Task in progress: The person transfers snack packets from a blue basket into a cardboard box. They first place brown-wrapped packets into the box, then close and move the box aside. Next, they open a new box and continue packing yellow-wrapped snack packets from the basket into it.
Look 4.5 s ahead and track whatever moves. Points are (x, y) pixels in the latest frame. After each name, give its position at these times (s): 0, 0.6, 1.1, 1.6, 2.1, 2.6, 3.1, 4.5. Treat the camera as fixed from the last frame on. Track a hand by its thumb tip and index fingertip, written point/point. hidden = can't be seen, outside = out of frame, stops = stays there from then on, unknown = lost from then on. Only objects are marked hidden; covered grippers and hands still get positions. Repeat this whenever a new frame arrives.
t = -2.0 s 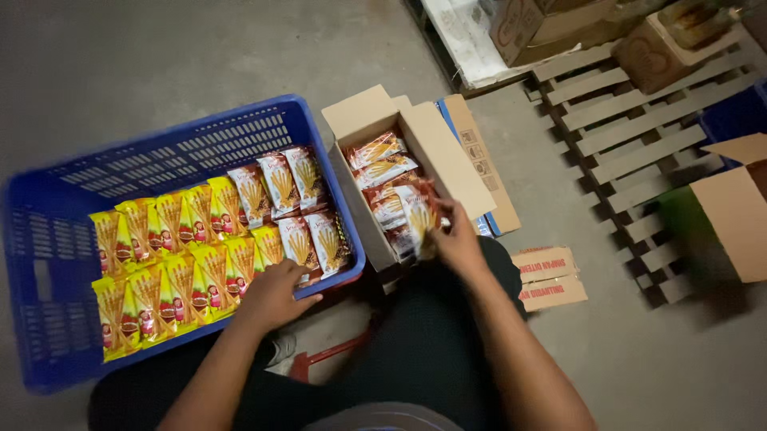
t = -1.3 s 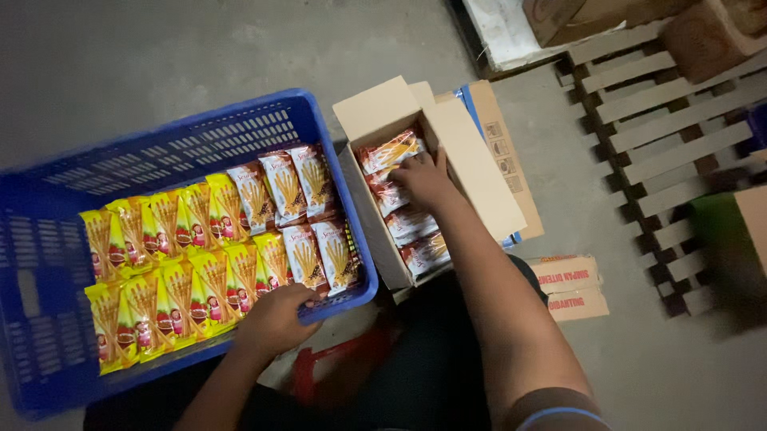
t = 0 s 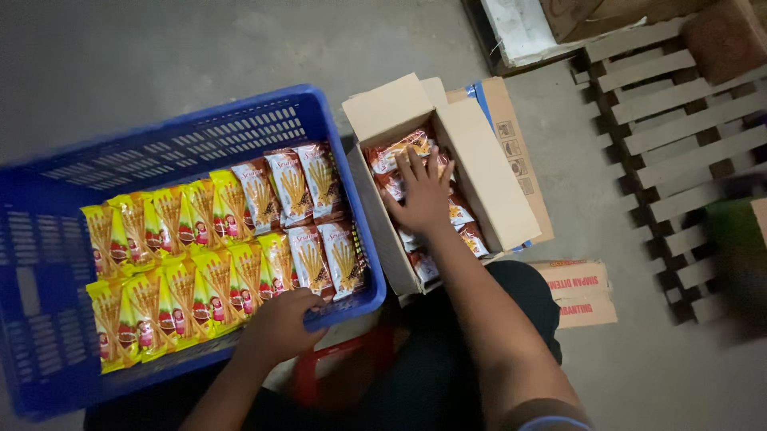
brown and white snack packet: (258, 194) (258, 194) (258, 194) (258, 194) (257, 192) (244, 193) (321, 261) (386, 155)
left hand: (322, 328)/(324, 310) (325, 323)/(324, 305) (332, 330)/(322, 311) (257, 245)/(263, 240) (262, 206)/(253, 212) (246, 209)/(237, 225) (309, 286)/(299, 274) (324, 296)/(307, 307)
right hand: (382, 191)/(397, 152) (396, 202)/(402, 188) (365, 230)/(376, 224) (374, 227)/(383, 211) (378, 228)/(388, 213) (372, 225)/(381, 217) (358, 247)/(360, 235) (401, 148)/(392, 139)

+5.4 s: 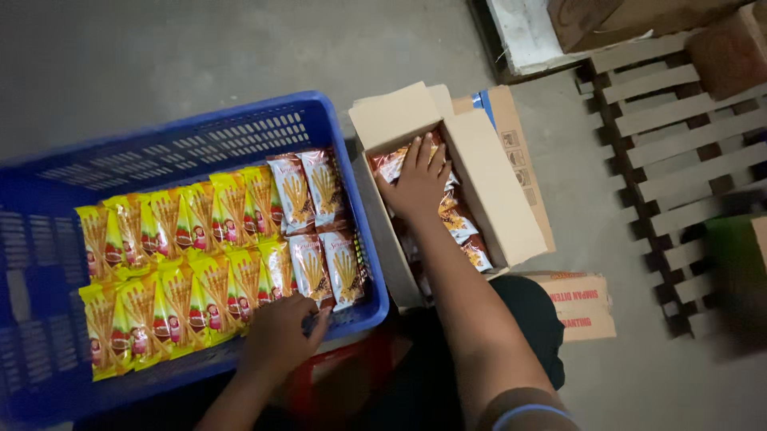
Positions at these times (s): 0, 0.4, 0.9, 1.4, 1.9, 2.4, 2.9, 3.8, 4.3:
brown and white snack packet: (309, 268) (309, 268) (309, 268) (309, 268) (308, 270) (297, 296) (367, 344) (418, 220) (425, 214)
left hand: (326, 314)/(313, 323) (325, 314)/(307, 325) (322, 315)/(310, 322) (305, 275)/(297, 272) (303, 274)/(294, 272) (295, 312)/(284, 289) (354, 354)/(353, 331) (307, 322)/(305, 316) (307, 322)/(304, 314)
right hand: (376, 171)/(419, 138) (380, 170)/(417, 138) (374, 248)/(379, 235) (377, 243)/(382, 241) (378, 242)/(381, 241) (365, 267)/(362, 254) (374, 343)/(380, 313) (419, 217)/(420, 208) (393, 223)/(437, 198)

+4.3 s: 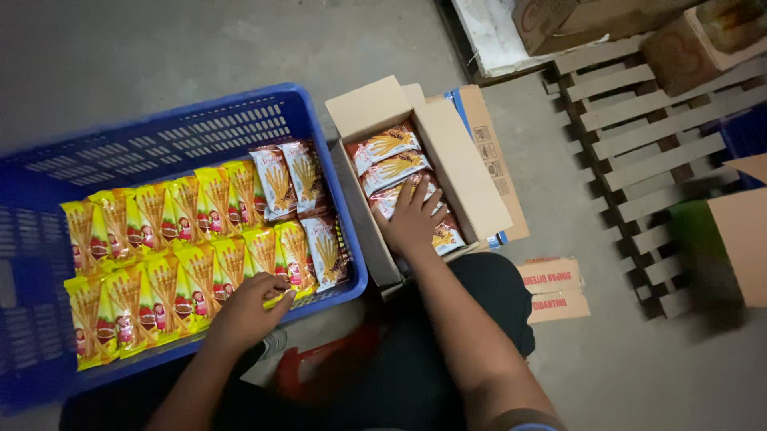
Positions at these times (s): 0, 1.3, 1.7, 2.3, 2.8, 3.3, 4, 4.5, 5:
brown and white snack packet: (274, 182) (274, 182) (274, 182) (274, 180) (287, 245) (297, 285) (421, 237) (410, 224) (413, 226)
left hand: (291, 300)/(288, 293) (276, 283)/(281, 282) (242, 211)/(256, 212) (273, 197)/(268, 207) (270, 255)/(263, 246) (287, 300)/(273, 283) (295, 288)/(290, 277) (293, 292)/(294, 284) (297, 293)/(297, 288)
right hand: (371, 207)/(412, 184) (348, 212)/(358, 208) (355, 215)/(362, 206) (359, 217)/(364, 206) (355, 217)/(364, 211) (342, 250)/(344, 233) (429, 242)/(432, 210) (415, 241)/(405, 232) (385, 236)/(415, 204)

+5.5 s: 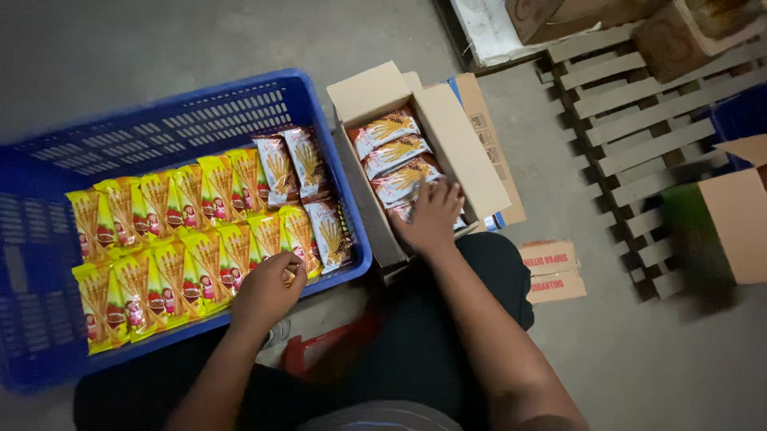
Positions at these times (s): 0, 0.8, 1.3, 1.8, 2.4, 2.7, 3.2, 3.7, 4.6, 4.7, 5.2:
brown and white snack packet: (277, 169) (277, 169) (277, 169) (277, 169) (275, 167) (279, 167) (254, 162) (287, 247) (425, 227) stops
left hand: (303, 270)/(302, 268) (304, 270)/(301, 269) (301, 265)/(299, 269) (289, 263)/(294, 264) (271, 180)/(262, 190) (286, 187)/(273, 188) (250, 182)/(242, 181) (286, 271)/(277, 261) (288, 279)/(288, 275) stops
right hand: (388, 212)/(425, 178) (388, 214)/(423, 182) (360, 216)/(374, 193) (352, 208)/(365, 202) (355, 213)/(368, 200) (354, 213)/(368, 203) (350, 210)/(366, 202) (334, 228)/(339, 214) (446, 222)/(429, 207) (437, 237)/(427, 215) (409, 229)/(421, 216)

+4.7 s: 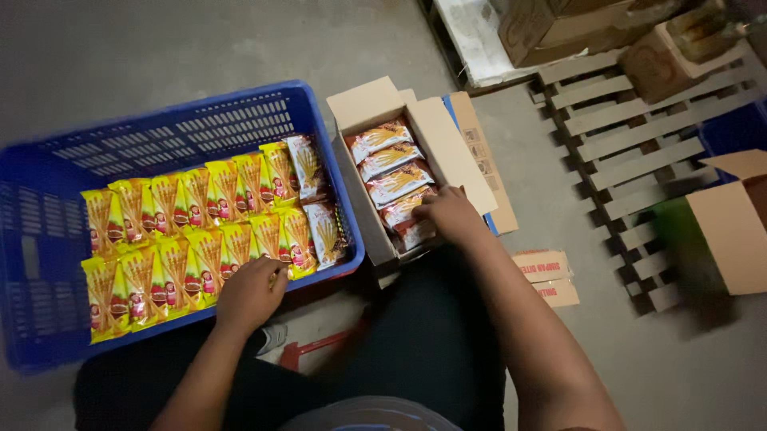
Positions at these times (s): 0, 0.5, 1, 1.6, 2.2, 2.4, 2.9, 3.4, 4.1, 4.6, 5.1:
brown and white snack packet: (417, 232) (413, 234) (415, 232) (412, 235) (410, 234) (411, 233) (413, 233) (411, 234) (435, 227) stops
brown and white snack packet: (307, 165) (307, 165) (307, 165) (307, 165) (307, 165) (307, 165) (307, 165) (307, 165) (307, 165) (305, 167) (307, 187)
left hand: (286, 273)/(285, 272) (286, 274)/(286, 272) (287, 272)/(286, 273) (285, 274)/(285, 272) (284, 271)/(285, 270) (284, 275)/(283, 273) (283, 274)/(284, 274) (282, 273)/(285, 274) (253, 237)/(264, 237) (308, 179)/(299, 193) (294, 195)/(289, 202)
right hand: (429, 239)/(419, 218) (401, 230)/(414, 220) (403, 220)/(411, 220) (391, 226)/(406, 200) (382, 231)/(398, 198) (382, 228)/(397, 195) (384, 227)/(400, 198) (407, 204)/(412, 191) (347, 216)/(356, 200) (343, 216)/(354, 211) (341, 214)/(354, 209)

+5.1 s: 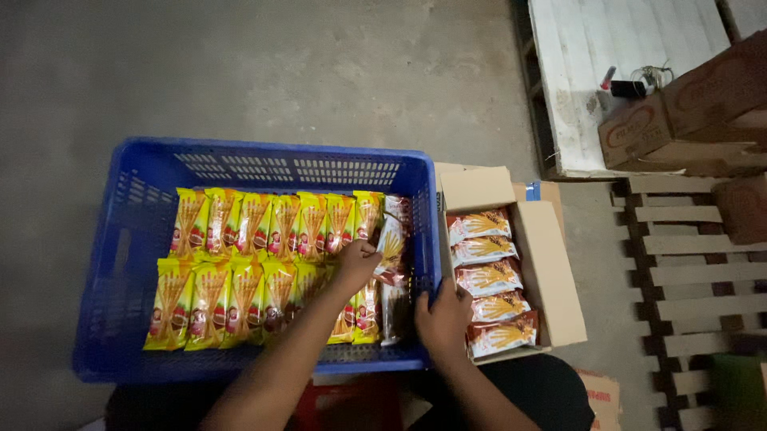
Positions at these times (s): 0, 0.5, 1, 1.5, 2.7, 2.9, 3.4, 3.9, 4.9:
brown and white snack packet: (392, 245) (367, 329) (383, 361) (490, 345) (493, 282) stops
left hand: (380, 252)/(374, 258) (348, 337)/(339, 330) (374, 387)/(362, 360) (361, 347)/(355, 336) (365, 347)/(360, 343) (363, 347)/(357, 342) (366, 351)/(359, 347) (364, 351)/(358, 346) (368, 278)/(370, 277)
right hand: (426, 294)/(439, 291) (425, 295)/(443, 284) (384, 377)/(399, 335) (498, 366)/(507, 334) (465, 311)/(478, 281) (458, 312)/(473, 280) (463, 317)/(462, 286) (461, 317)/(469, 284) (438, 298)/(438, 290)

